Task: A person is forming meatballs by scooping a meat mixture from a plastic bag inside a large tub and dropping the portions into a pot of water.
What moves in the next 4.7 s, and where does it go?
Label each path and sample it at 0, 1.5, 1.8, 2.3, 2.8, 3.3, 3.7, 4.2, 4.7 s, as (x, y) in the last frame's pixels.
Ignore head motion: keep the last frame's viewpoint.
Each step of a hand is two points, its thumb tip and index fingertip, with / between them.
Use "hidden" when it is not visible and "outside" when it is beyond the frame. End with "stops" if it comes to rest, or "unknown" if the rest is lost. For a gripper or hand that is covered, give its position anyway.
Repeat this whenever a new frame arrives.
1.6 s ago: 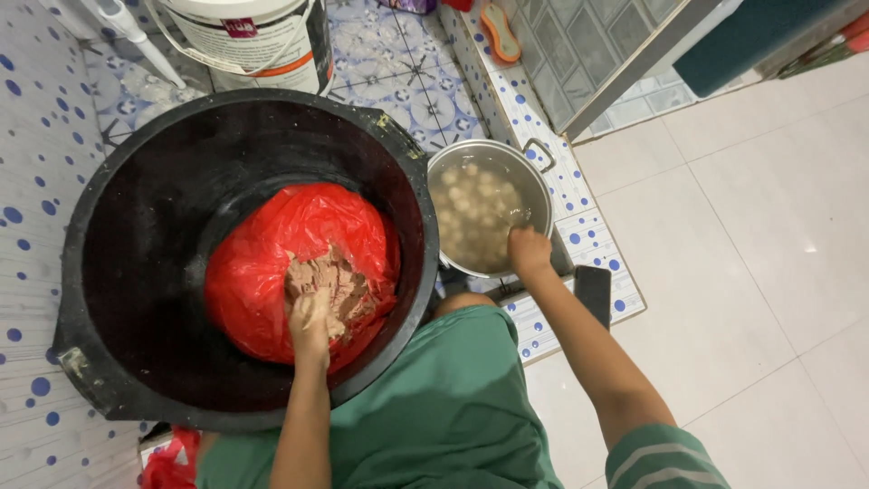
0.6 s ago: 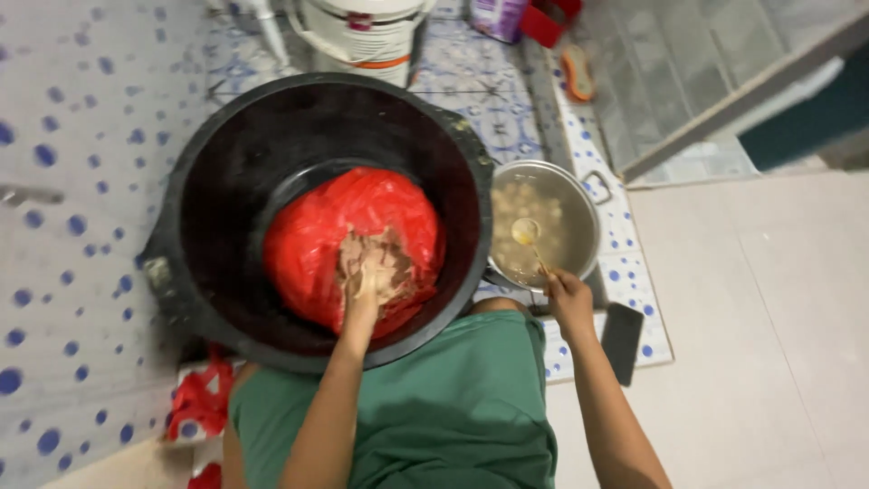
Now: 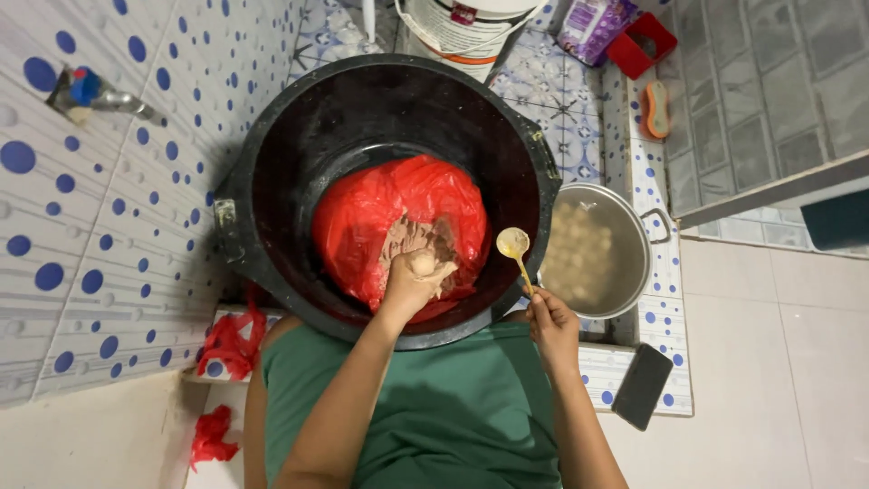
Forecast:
gold metal spoon: (520, 261) (485, 253) (451, 256) (449, 283) (572, 276) (528, 268) (455, 287) (458, 282) (461, 292)
pale meatball: (422, 264) (423, 264) (418, 264) (433, 271) (564, 264) hidden hidden hidden hidden
left hand: (451, 266)/(440, 271) (455, 276)/(443, 260) (433, 252)/(438, 260) (433, 282)/(430, 278) (427, 277)/(425, 276) (444, 264)/(429, 265) (431, 272)/(425, 254) (426, 242)/(427, 267) (418, 237)/(411, 266)
right hand: (536, 296)/(527, 287) (512, 294)/(505, 281) (492, 300)/(480, 283) (477, 312)/(470, 307) (591, 302)/(588, 299) (550, 308)/(547, 301) (476, 324)/(469, 309) (485, 321)/(478, 304) (483, 327)/(476, 317)

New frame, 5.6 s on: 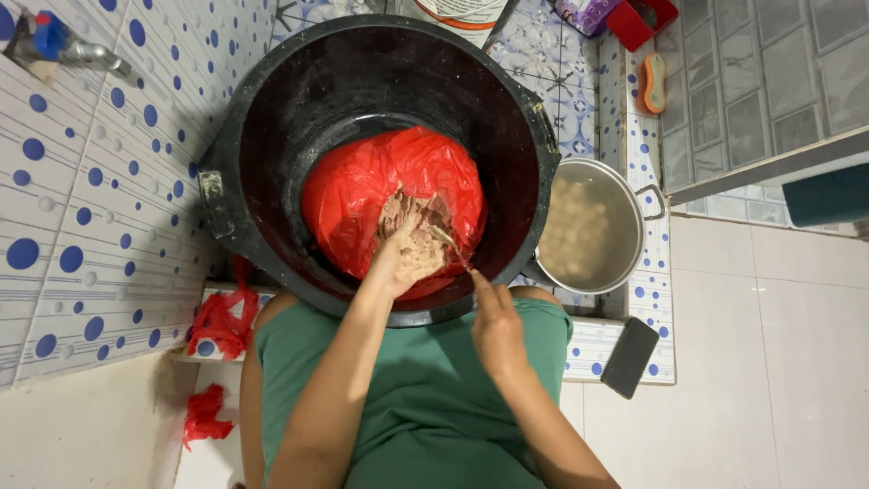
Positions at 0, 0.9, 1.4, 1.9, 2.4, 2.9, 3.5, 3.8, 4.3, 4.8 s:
gold metal spoon: (454, 247) (457, 251) (471, 196) (471, 196) (470, 196) (470, 196) (469, 197) (469, 196) (481, 206) (453, 238)
left hand: (417, 209)/(433, 232) (415, 232)/(415, 214) (451, 252)/(436, 247) (452, 239)/(446, 237) (456, 253)/(435, 253) (458, 250)/(449, 244) (454, 244)/(446, 244) (457, 256)/(449, 251) (454, 235)/(445, 242) (457, 259)/(442, 250)
right hand: (486, 300)/(474, 275) (491, 291)/(476, 270) (491, 230)/(484, 215) (491, 232)/(484, 214) (488, 230)/(482, 216) (489, 230)/(483, 216) (488, 230)/(482, 216) (489, 233)/(483, 217) (503, 242)/(496, 226) (493, 285)/(482, 267)

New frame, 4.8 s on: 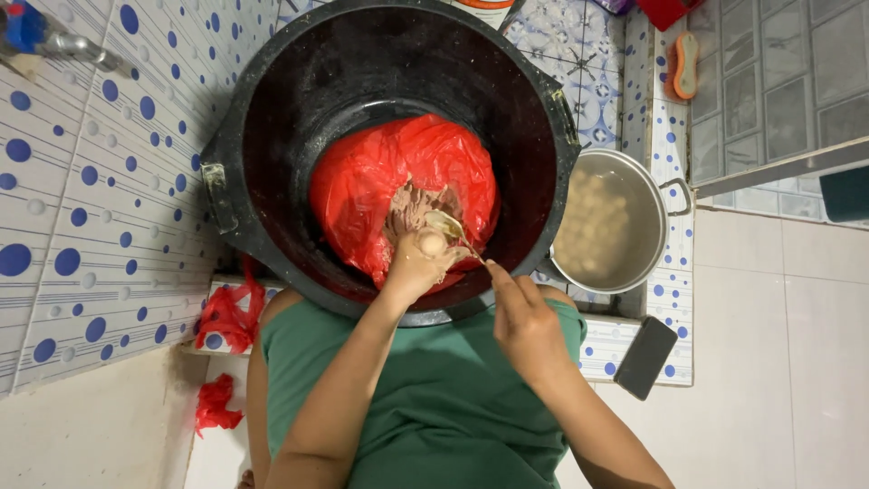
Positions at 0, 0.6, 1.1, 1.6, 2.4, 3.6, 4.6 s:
gold metal spoon: (460, 238) (462, 264) (591, 249) (518, 250) (449, 319) (514, 259) (514, 237)
pale meatball: (433, 244) (444, 247) (581, 240) hidden hidden hidden hidden
left hand: (465, 256)/(450, 247) (436, 250)/(434, 245) (426, 244)/(426, 243) (462, 240)/(435, 250) (415, 239)/(437, 257) (443, 251)/(437, 263) (484, 284)/(469, 266)
right hand: (502, 287)/(491, 269) (493, 293)/(484, 283) (604, 277)/(602, 266) (529, 284)/(524, 301) (472, 368)/(465, 345) (532, 306)/(530, 289) (525, 275)/(524, 261)

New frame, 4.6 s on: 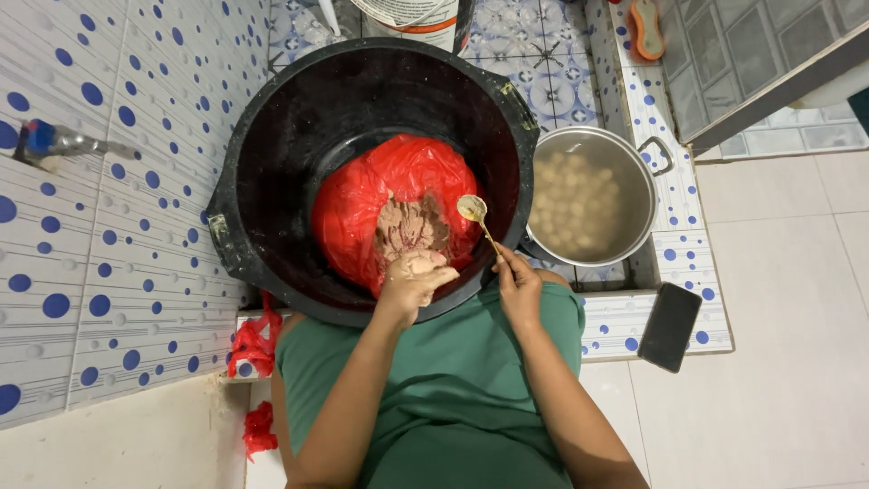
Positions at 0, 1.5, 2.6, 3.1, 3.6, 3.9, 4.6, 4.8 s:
gold metal spoon: (482, 224) (480, 227) (479, 227) (481, 229) (445, 245) (441, 248) (514, 248) (573, 232)
pale meatball: (420, 265) hidden (425, 271) (425, 268) (426, 264) (427, 258) (498, 231) (562, 216)
left hand: (457, 272)/(444, 259) (459, 273)/(450, 259) (457, 281)/(440, 274) (452, 263)/(447, 270) (463, 272)/(444, 272) (427, 250)/(448, 252) (421, 259)/(421, 263) (429, 259)/(423, 259)
right hand: (502, 258)/(496, 245) (500, 260)/(494, 247) (500, 261)/(494, 248) (503, 263)/(498, 249) (487, 286)/(473, 264) (485, 294)/(470, 276) (544, 277)/(534, 280) (593, 259)/(587, 253)

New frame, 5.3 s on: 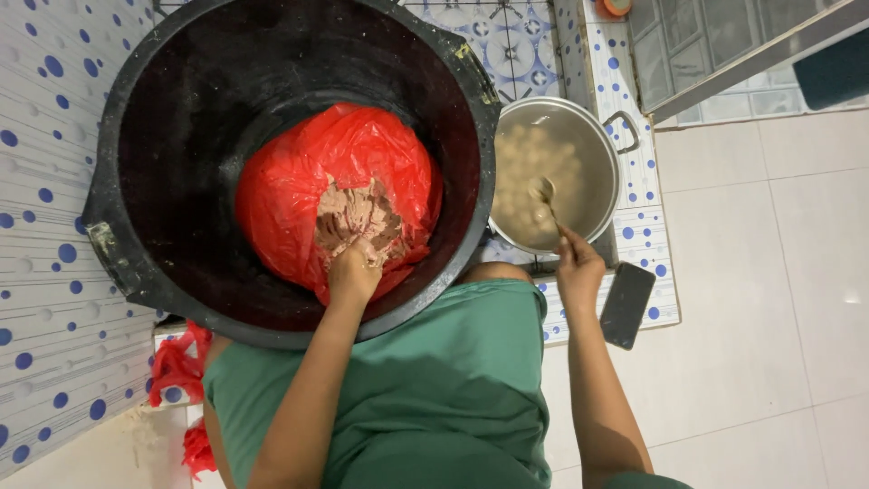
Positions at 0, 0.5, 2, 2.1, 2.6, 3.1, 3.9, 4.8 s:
gold metal spoon: (550, 206) (412, 160) (428, 126) (430, 129) (402, 189) (399, 210) (400, 200) (396, 196)
left hand: (375, 261)/(372, 258) (382, 265)/(374, 259) (360, 250)/(361, 239) (351, 266)/(353, 248) (299, 241)/(293, 256) (301, 284)/(298, 251) (358, 210)/(360, 214) (375, 224)/(366, 215)
right hand: (564, 240)/(560, 227) (438, 201)/(427, 181) (450, 165)/(443, 150) (450, 167)/(444, 152) (429, 222)/(420, 206) (430, 239)/(419, 222) (430, 233)/(420, 219) (428, 232)/(418, 217)

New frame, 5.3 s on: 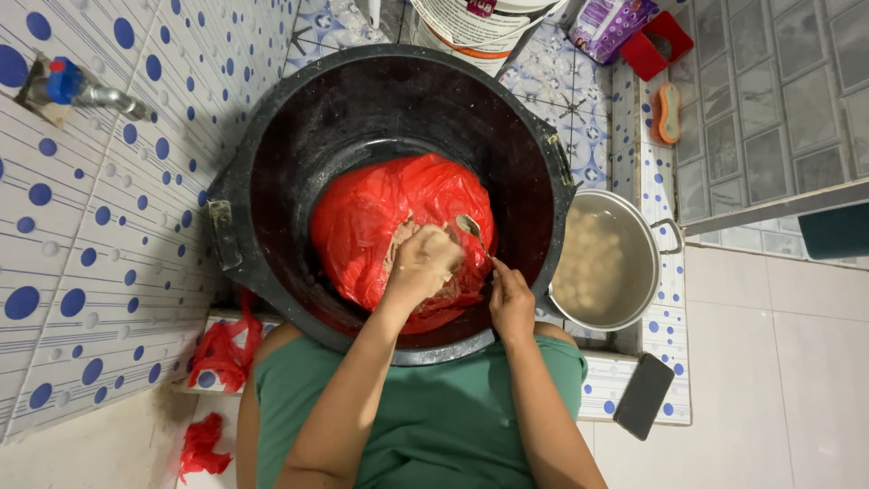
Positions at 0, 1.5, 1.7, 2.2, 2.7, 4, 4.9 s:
gold metal spoon: (478, 238) (467, 240) (463, 240) (473, 271) (597, 281) (626, 280) (493, 226)
pale meatball: hidden (433, 248) (428, 247) (455, 257) (589, 267) hidden hidden
left hand: (464, 249)/(450, 245) (457, 261)/(451, 250) (460, 261)/(453, 255) (447, 263)/(448, 255) (447, 254)/(440, 248) (446, 264)/(434, 250) (460, 254)/(442, 252)
right hand: (499, 275)/(493, 260) (509, 289)/(495, 267) (501, 288)/(490, 269) (505, 298)/(495, 292) (614, 311)/(609, 305) (634, 309)/(633, 304) (517, 257)/(510, 243)

